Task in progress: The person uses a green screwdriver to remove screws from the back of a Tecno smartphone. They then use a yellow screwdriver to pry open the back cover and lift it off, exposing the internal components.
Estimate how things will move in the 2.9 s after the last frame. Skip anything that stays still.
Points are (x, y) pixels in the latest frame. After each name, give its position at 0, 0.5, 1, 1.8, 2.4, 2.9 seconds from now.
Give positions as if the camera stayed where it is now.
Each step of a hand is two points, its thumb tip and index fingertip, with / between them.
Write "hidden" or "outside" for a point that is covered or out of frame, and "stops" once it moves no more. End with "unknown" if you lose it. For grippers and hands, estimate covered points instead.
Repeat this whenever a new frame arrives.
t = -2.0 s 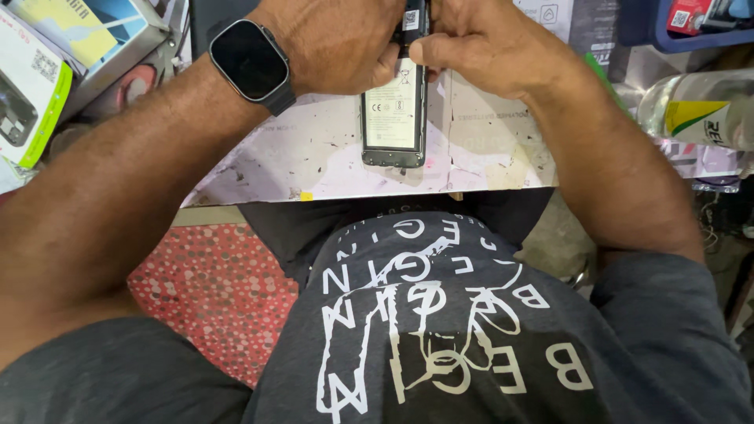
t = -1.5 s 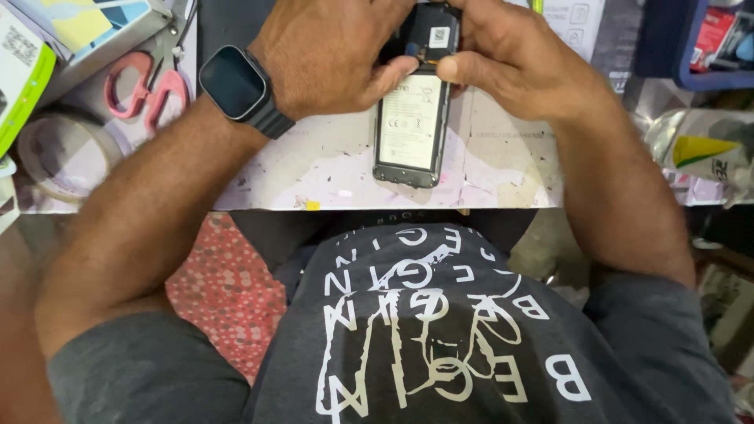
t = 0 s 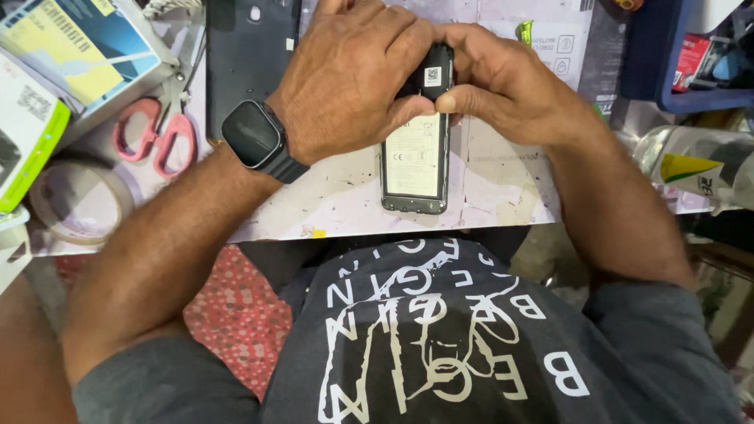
black inner cover with QR sticker: (429, 73) (423, 74) (417, 76) (414, 81) stops
left hand: (422, 110)/(420, 40) (416, 103)/(423, 38) (419, 104)/(429, 39) (374, 104)/(400, 40) (364, 87)/(385, 62) (383, 87)/(382, 65)
right hand: (441, 101)/(419, 40) (438, 106)/(416, 42) (432, 105)/(416, 41) (447, 102)/(433, 59) (451, 109)/(442, 59) (446, 109)/(441, 54)

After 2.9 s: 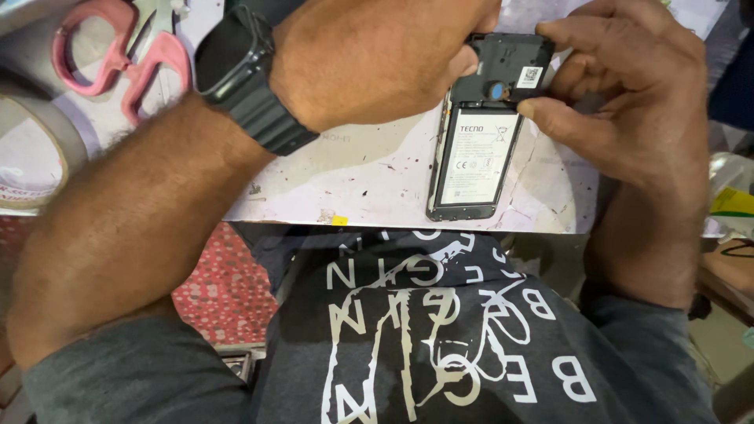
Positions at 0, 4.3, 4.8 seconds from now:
black inner cover with QR sticker: (504, 68) (512, 55) (506, 51)
left hand: (468, 62)/(473, 30) (488, 45)/(482, 26) (488, 36)/(479, 24)
right hand: (525, 101)/(549, 32) (518, 129)/(542, 137) (520, 140)/(545, 142)

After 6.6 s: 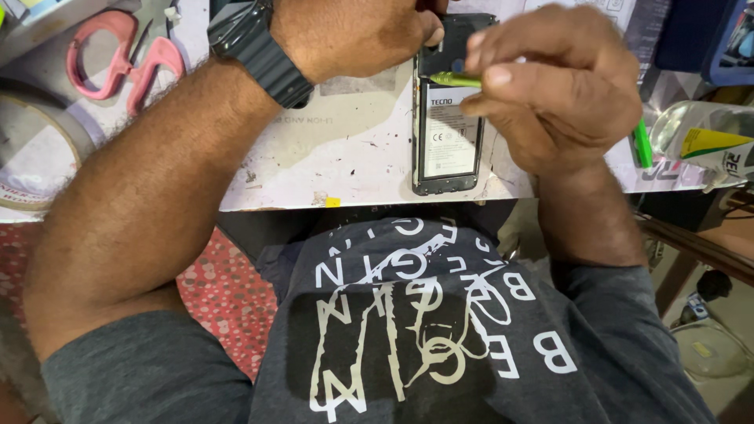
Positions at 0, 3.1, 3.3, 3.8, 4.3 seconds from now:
yellow-green screwdriver: (462, 80) (533, 42) (527, 41) (521, 36) (520, 29)
left hand: (434, 19)/(424, 16) (424, 67)/(454, 2) (424, 73)/(437, 19) (422, 57)/(452, 12) (418, 68)/outside
right hand: (466, 108)/(489, 70) (491, 75)/(512, 23) (488, 71)/(504, 18) (479, 73)/(493, 12) (481, 69)/(503, 13)

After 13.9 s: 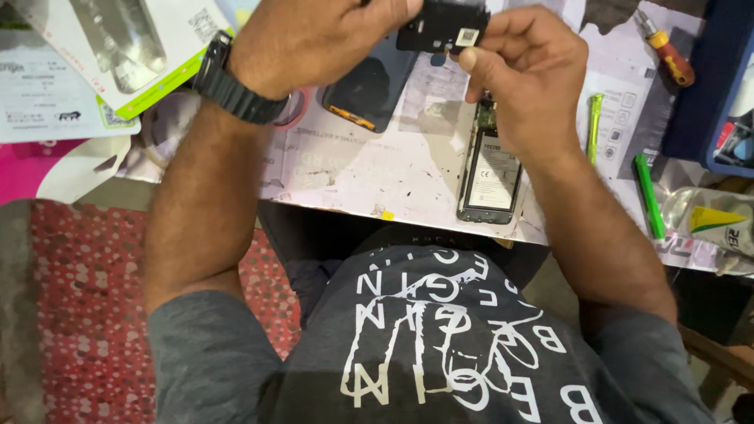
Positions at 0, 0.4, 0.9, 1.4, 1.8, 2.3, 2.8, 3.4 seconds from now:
black inner cover with QR sticker: (443, 26) (443, 18) (450, 13) (449, 12) (449, 6) hidden hidden hidden
round blue fingerprint sensor: (437, 60) (444, 62) (454, 51) (464, 40) (469, 35) (507, 28) (520, 75) (531, 117)
left hand: (408, 7)/(394, 15) (435, 25)/(435, 18) (437, 20)/(435, 20) (441, 22)/(442, 14) (440, 17)/(434, 18) unknown
right hand: (466, 53)/(477, 33) (471, 43)/(481, 21) (458, 60)/(460, 62) (471, 47)/(473, 56) (479, 44)/(480, 48) (518, 36)/(529, 38) (595, 102)/(598, 99) (537, 115)/(545, 103)

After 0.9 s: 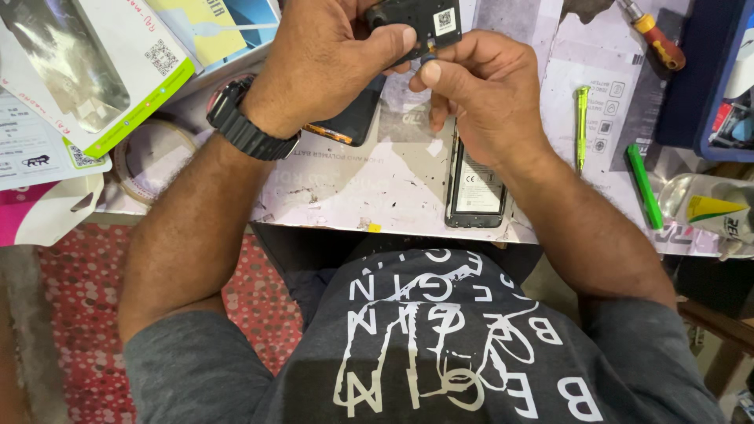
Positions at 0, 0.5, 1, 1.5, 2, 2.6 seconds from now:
round blue fingerprint sensor: (426, 60) (435, 48) (440, 43) (477, 34) (497, 78) (515, 117)
right hand: (431, 69)/(433, 70) (443, 55)/(447, 63) (450, 51)/(452, 55) (488, 42)/(500, 42) (577, 100)/(579, 97) (521, 115)/(528, 102)

